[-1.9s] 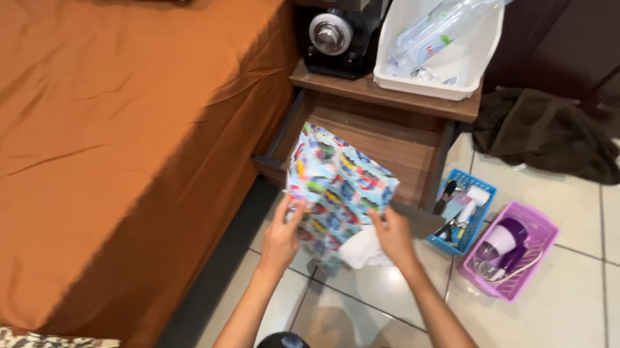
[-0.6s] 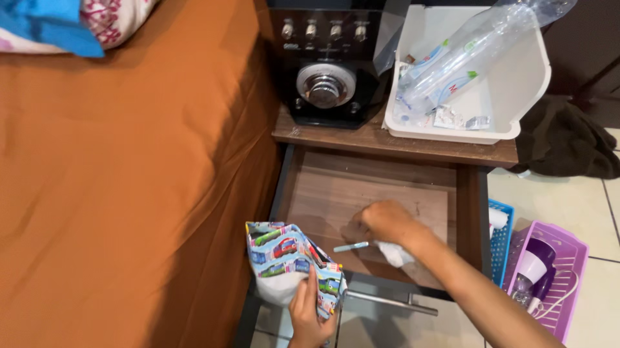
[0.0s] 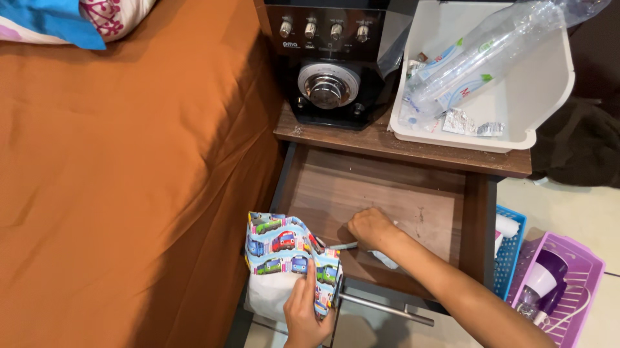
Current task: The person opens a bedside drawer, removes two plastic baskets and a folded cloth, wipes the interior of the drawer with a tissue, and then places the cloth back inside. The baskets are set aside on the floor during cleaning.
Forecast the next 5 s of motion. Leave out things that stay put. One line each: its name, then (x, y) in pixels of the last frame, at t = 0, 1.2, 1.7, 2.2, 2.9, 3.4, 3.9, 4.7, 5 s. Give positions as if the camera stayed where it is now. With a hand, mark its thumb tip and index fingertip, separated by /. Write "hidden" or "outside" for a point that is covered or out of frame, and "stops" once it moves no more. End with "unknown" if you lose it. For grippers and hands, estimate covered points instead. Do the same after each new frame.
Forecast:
cartoon-bus patterned liner sheet: (289, 268) (384, 254) (369, 254) (351, 259) (294, 273) (271, 265) (270, 259) stops
crumpled white tissue: (385, 258) (578, 315) (481, 313) (464, 313) (543, 269) (405, 191) (415, 188) (356, 188) (376, 176)
small light-blue pen-like stick: (343, 246) (547, 255) hidden hidden hidden hidden hidden hidden hidden
left hand: (326, 306)/(308, 261) (424, 277)/(426, 226) (401, 277)/(405, 224) (386, 280)/(386, 229) (329, 293)/(318, 251) (309, 290)/(297, 248) (307, 286)/(298, 251) (302, 284)/(302, 263) (295, 286)/(298, 259)
right hand: (363, 240)/(366, 235) (565, 276)/(558, 265) (476, 286)/(483, 280) (454, 284)/(462, 284) (580, 268)/(552, 240) (419, 201)/(416, 192) (420, 188)/(419, 188) (368, 204)/(348, 198) (380, 169)/(379, 173)

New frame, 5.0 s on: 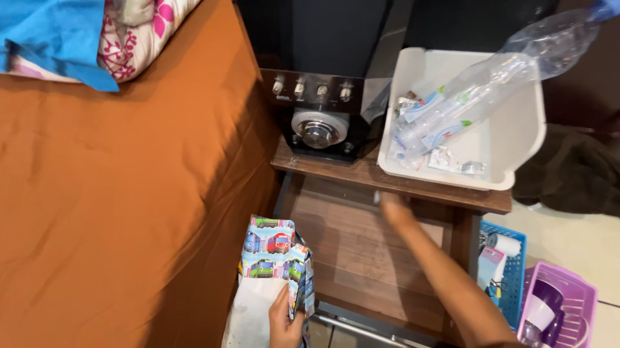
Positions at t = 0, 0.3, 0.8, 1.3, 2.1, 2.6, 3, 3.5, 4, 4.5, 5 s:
crumpled white tissue: (378, 197) (331, 203) (328, 209) (325, 216) (325, 209) (324, 178) (321, 217) (351, 223) (362, 212) (393, 195) (355, 258)
left hand: (297, 310)/(301, 283) (300, 314)/(302, 286) (297, 309)/(300, 283) (296, 311)/(299, 281) (298, 308)/(303, 281) (299, 304)/(302, 279) (299, 305)/(303, 284) (303, 298)/(303, 267) (305, 291)/(307, 263) stops
right hand: (382, 191)/(380, 194) (338, 217)/(323, 210) (345, 187)/(334, 173) (323, 235)/(302, 227) (328, 223)/(307, 214) (339, 188)/(330, 176) (330, 234)/(307, 239) (371, 227)/(350, 226) (382, 217)/(367, 215) (393, 190)/(391, 194) (370, 248)/(352, 252)

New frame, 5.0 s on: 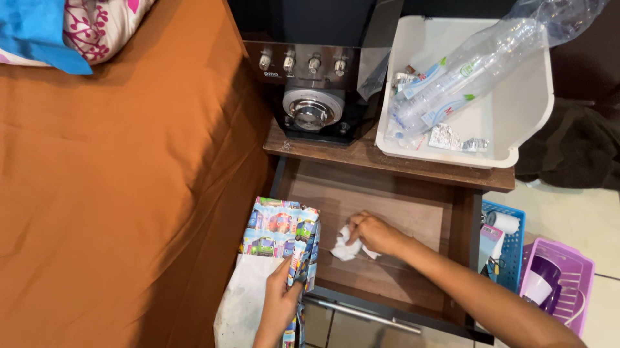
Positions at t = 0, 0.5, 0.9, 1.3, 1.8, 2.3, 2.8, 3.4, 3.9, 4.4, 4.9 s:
cartoon-bus patterned liner sheet: (267, 265) (268, 266) (267, 266) (266, 266) (268, 266) (270, 260) (269, 261) (272, 274) (275, 270) (268, 257) (274, 252)
crumpled white tissue: (348, 246) (398, 178) (371, 237) (404, 182) (391, 248) (415, 183) (376, 242) (357, 227) (379, 188) (350, 242) (333, 171)
left hand: (299, 282)/(301, 254) (298, 282)/(299, 253) (299, 282)/(299, 254) (298, 283)/(299, 254) (299, 281)/(299, 254) (301, 275)/(307, 247) (299, 276)/(305, 247) (301, 279)/(306, 252) (305, 266)/(307, 245) (297, 266)/(298, 239) (304, 263)/(301, 238)
right hand: (363, 236)/(345, 241) (406, 153)/(410, 142) (393, 240)/(381, 232) (418, 164)/(415, 163) (413, 248)/(403, 234) (426, 164)/(428, 158) (398, 235)/(387, 224) (367, 225)/(354, 224) (394, 190)/(375, 183) (371, 237)/(350, 241) (337, 164)/(332, 156)

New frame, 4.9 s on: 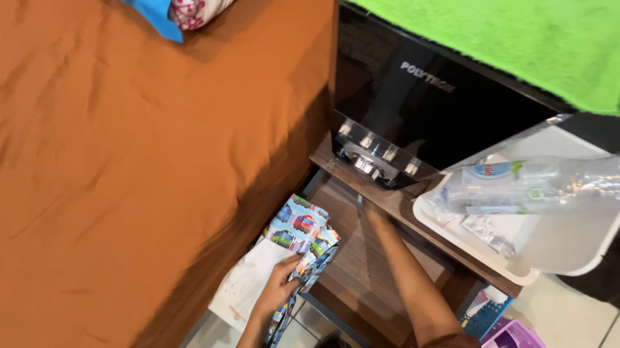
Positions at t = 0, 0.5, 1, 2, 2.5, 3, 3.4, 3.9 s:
cartoon-bus patterned liner sheet: (276, 259) (266, 263) (264, 277) (256, 272) (255, 271) (265, 262) (280, 255) (284, 252)
crumpled white tissue: (360, 201) (317, 236) (314, 177) (329, 186) (308, 231) (342, 270) (363, 198) (361, 261)
left hand: (298, 281)/(304, 257) (285, 293)/(293, 266) (282, 309)/(286, 281) (271, 304)/(276, 279) (277, 301)/(276, 285) (285, 293)/(291, 267) (300, 287)/(300, 263) (304, 284)/(309, 261)
right hand: (367, 196)/(366, 186) (317, 238)/(317, 235) (331, 185)/(322, 164) (345, 194)/(334, 187) (315, 244)/(302, 241) (356, 271)/(340, 277) (378, 205)/(363, 198) (372, 263)/(361, 256)

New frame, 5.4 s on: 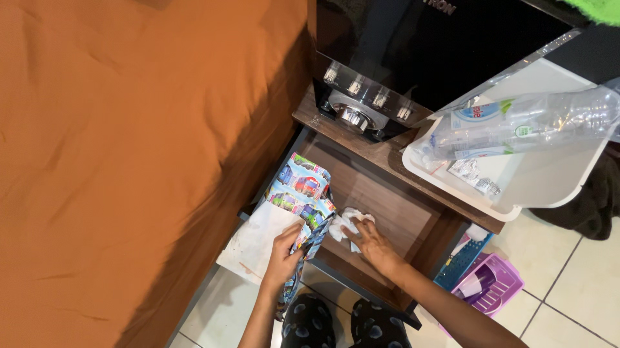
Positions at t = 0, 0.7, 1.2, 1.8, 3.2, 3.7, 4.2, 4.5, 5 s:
cartoon-bus patterned liner sheet: (279, 220) (279, 219) (279, 213) (261, 203) (267, 211) stops
crumpled white tissue: (346, 224) (337, 242) (350, 207) hidden (340, 239) (337, 245) (335, 204) (332, 205) (321, 235)
left hand: (301, 251)/(304, 230) (299, 250)/(302, 228) (300, 248)/(302, 227) (281, 238)/(284, 217) (289, 240)/(295, 219) (294, 236)/(297, 216) stops
right hand: (374, 247)/(341, 226) (347, 256)/(342, 248) (357, 206)/(354, 193) (296, 203)/(288, 190) (362, 239)/(332, 231) (347, 252)/(332, 246) (331, 211)/(329, 202) (333, 205)/(326, 196) (322, 240)/(317, 235)

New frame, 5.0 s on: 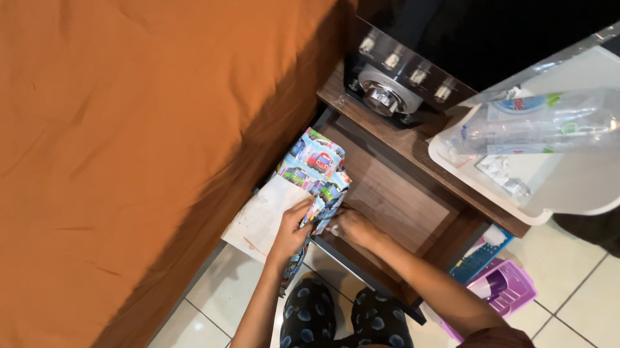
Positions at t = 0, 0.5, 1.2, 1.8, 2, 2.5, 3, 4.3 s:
cartoon-bus patterned liner sheet: (289, 195) (305, 211) (332, 261) (336, 258) (337, 254) (356, 250) (359, 235) (371, 212)
crumpled white tissue: (335, 228) (376, 268) (373, 286) (408, 277) (412, 279) (441, 269) (385, 245) (333, 195)
left hand: (311, 226)/(318, 207) (325, 235)/(334, 212) (376, 254)/(376, 242) (318, 198)/(328, 195) (308, 191)/(318, 185) (307, 182)/(311, 154) (345, 217)/(343, 182) (319, 236)/(315, 218)
right hand: (335, 232)/(331, 227) (377, 269)/(367, 266) (389, 260)/(372, 256) (408, 264)/(412, 266) (414, 266)/(423, 267) (430, 258)/(454, 262) (375, 241)/(391, 232) (340, 206)/(327, 201)

